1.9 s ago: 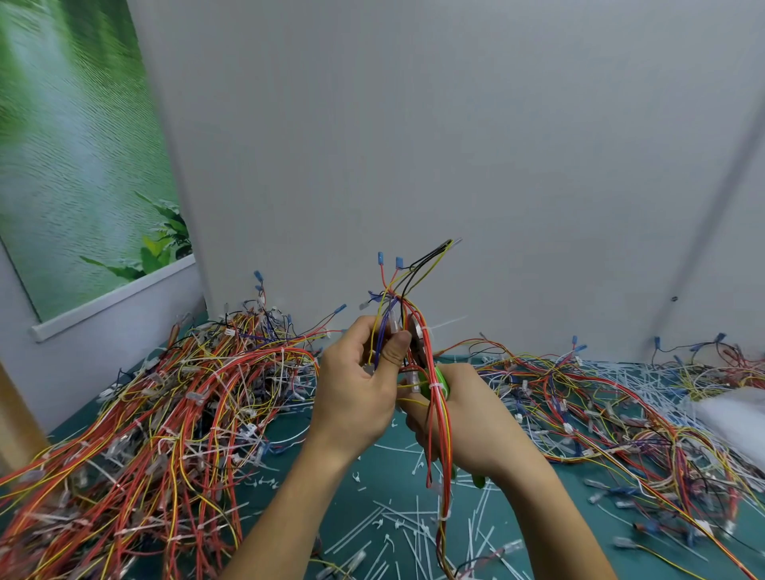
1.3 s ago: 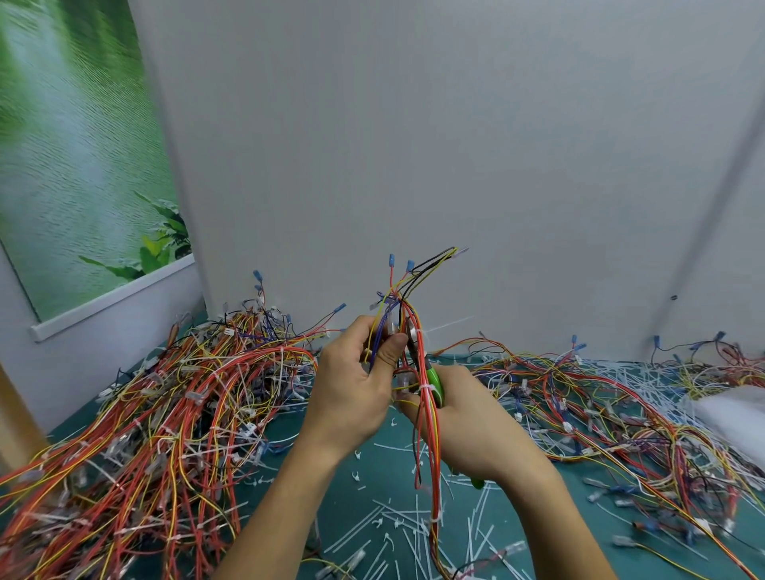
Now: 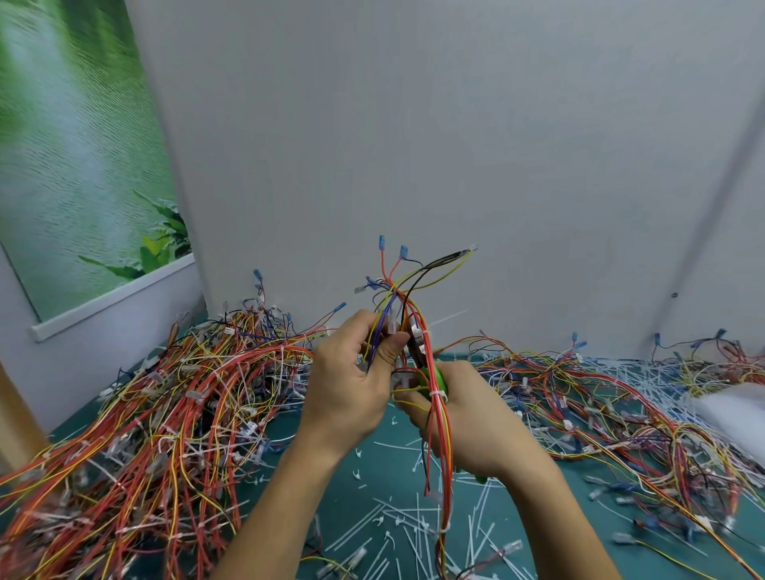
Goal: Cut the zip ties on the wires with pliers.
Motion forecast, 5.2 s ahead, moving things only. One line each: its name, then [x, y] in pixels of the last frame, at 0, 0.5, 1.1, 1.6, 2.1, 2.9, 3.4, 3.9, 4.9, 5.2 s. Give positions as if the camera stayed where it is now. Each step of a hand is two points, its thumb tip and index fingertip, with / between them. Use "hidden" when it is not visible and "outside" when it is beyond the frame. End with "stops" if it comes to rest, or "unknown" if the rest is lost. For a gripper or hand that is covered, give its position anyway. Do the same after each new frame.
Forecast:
multicolored wire harness with zip ties: [429, 360] [429, 357] [422, 355] [418, 349] [416, 346] [425, 346] [426, 350] [432, 358] stops
left hand: [404, 327]/[395, 335] [403, 323]/[398, 329] [403, 324]/[404, 333] [396, 319]/[397, 334] [391, 315]/[392, 335] [397, 322]/[398, 333] [401, 324]/[398, 329] stops

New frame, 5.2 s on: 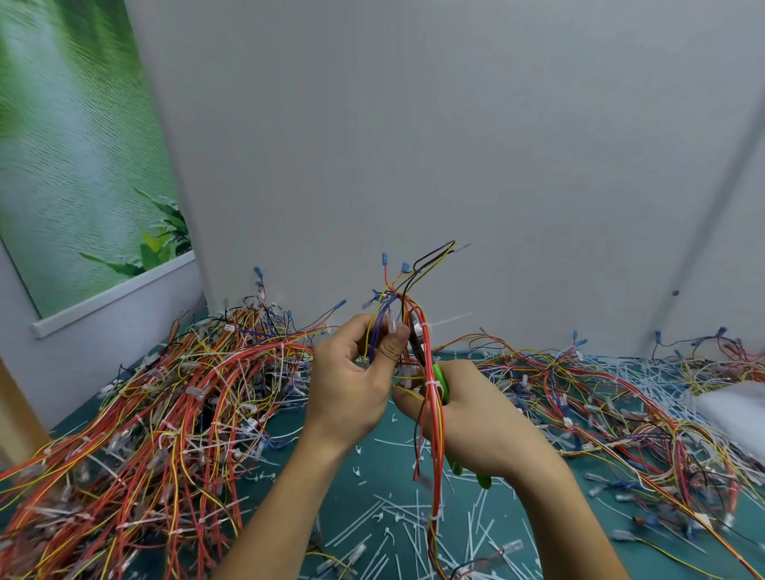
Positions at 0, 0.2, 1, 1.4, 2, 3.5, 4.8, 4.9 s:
green-handled cutting pliers: [439, 374] [438, 375] [437, 374] [435, 374] [435, 375] [440, 373] [424, 374] [423, 374]
right hand: [398, 395]/[435, 411] [399, 392]/[437, 412] [393, 389]/[437, 412] [392, 386]/[429, 412] [386, 388]/[415, 410] [389, 381]/[433, 411] unknown

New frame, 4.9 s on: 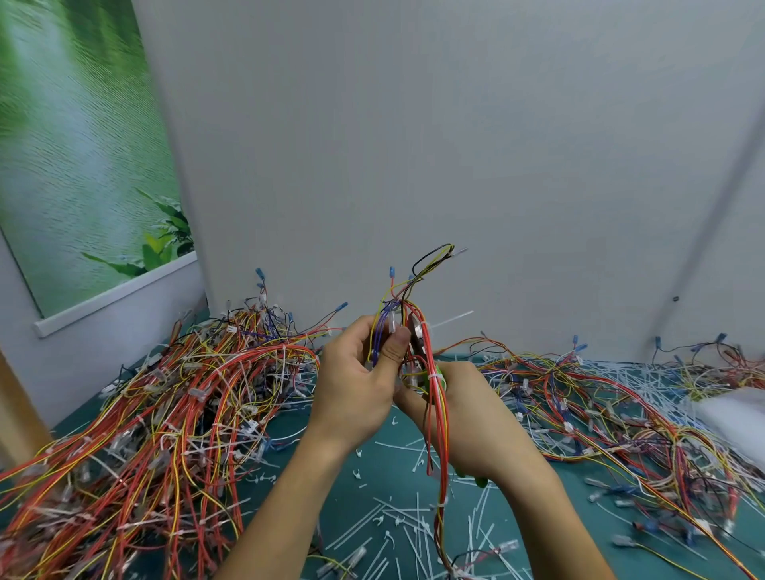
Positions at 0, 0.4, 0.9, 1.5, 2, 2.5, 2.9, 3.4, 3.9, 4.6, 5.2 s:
multicolored wire harness with zip ties: [428, 353] [426, 352] [422, 348] [431, 351] [414, 350] [400, 351] [409, 354] [413, 365] [427, 369] [431, 370] [421, 364]
green-handled cutting pliers: [424, 378] [437, 377] [433, 374] [448, 365] [455, 358] [470, 363] [489, 335] [498, 326] [501, 327] [508, 325] [516, 330]
left hand: [406, 325]/[407, 335] [405, 322]/[408, 336] [398, 318]/[399, 333] [400, 321]/[403, 337] [392, 320]/[402, 327] [381, 321]/[397, 307] [402, 334]/[410, 318] [420, 348]/[440, 344] [429, 348]/[439, 345] [431, 349]/[436, 346] [427, 349]/[412, 342]
right hand: [391, 382]/[430, 408] [391, 383]/[433, 412] [397, 389]/[431, 416] [397, 382]/[427, 408] [413, 381]/[413, 369] [439, 387]/[437, 363] [452, 337]/[433, 341] [431, 351]/[452, 343] [438, 340]/[452, 342] [446, 333]/[463, 332] [465, 333]/[472, 329]

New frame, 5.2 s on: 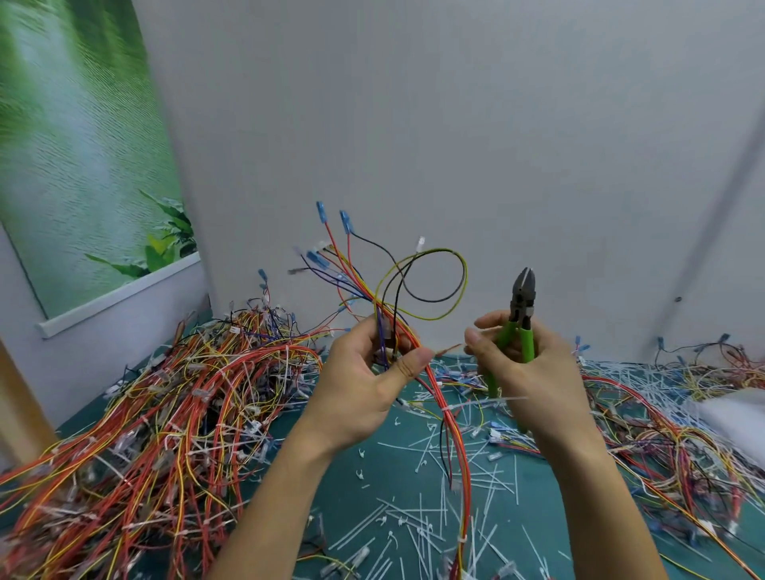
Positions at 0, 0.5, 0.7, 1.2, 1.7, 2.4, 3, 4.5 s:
multicolored wire harness with zip ties: [424, 365] [409, 362] [412, 366] [414, 370] [414, 373] [417, 377] [419, 383] [411, 382]
green-handled cutting pliers: [519, 330] [466, 381] [456, 384] [457, 388] [454, 388] [454, 390] [454, 395] [440, 394]
left hand: [430, 350]/[415, 343] [402, 339]/[401, 314] [405, 346]/[404, 316] [404, 354]/[407, 324] [410, 351]/[415, 327] [415, 357]/[424, 340] [419, 363]/[399, 379] [406, 355]/[410, 367]
right hand: [468, 334]/[475, 329] [437, 398]/[439, 409] [426, 403]/[435, 419] [427, 412]/[433, 423] [427, 409]/[433, 425] [424, 412]/[433, 429] [424, 413]/[438, 436] [407, 408]/[435, 429]

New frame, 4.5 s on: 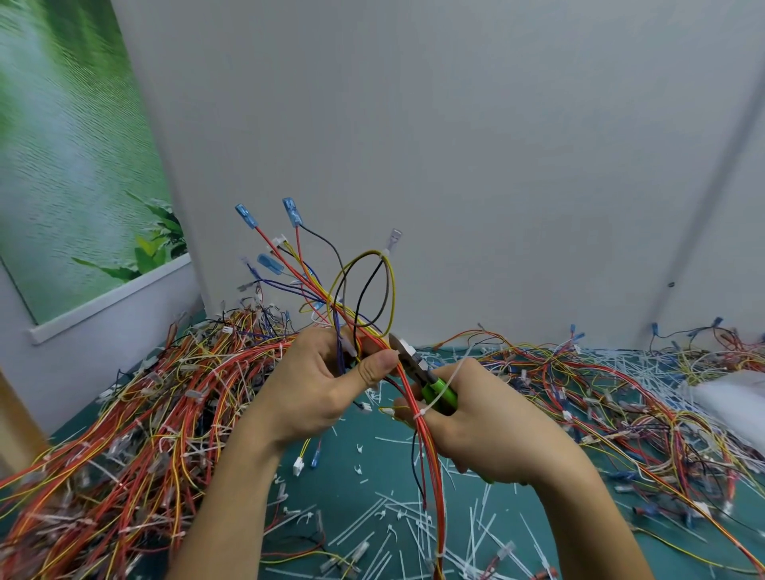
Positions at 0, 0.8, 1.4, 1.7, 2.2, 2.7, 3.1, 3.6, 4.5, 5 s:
multicolored wire harness with zip ties: [403, 375] [407, 381] [405, 382] [407, 383] [408, 387] [411, 388] stops
green-handled cutting pliers: [433, 386] [442, 393] [441, 395] [443, 396] [443, 398] stops
left hand: [397, 349]/[402, 361] [406, 357]/[408, 377] [407, 358]/[410, 373] [409, 360]/[411, 378] [412, 364]/[409, 381] [410, 366]/[405, 386] [415, 367]/[408, 391] [413, 363]/[405, 382] [412, 366]/[404, 383] [413, 365]/[397, 387]
right hand: [400, 402]/[429, 422] [413, 414]/[440, 430] [411, 414]/[441, 431] [417, 419]/[440, 437] [418, 423]/[438, 437] [421, 419]/[434, 433] [430, 423]/[441, 437] [418, 418]/[440, 432] [425, 415]/[441, 431] [424, 411]/[446, 432]

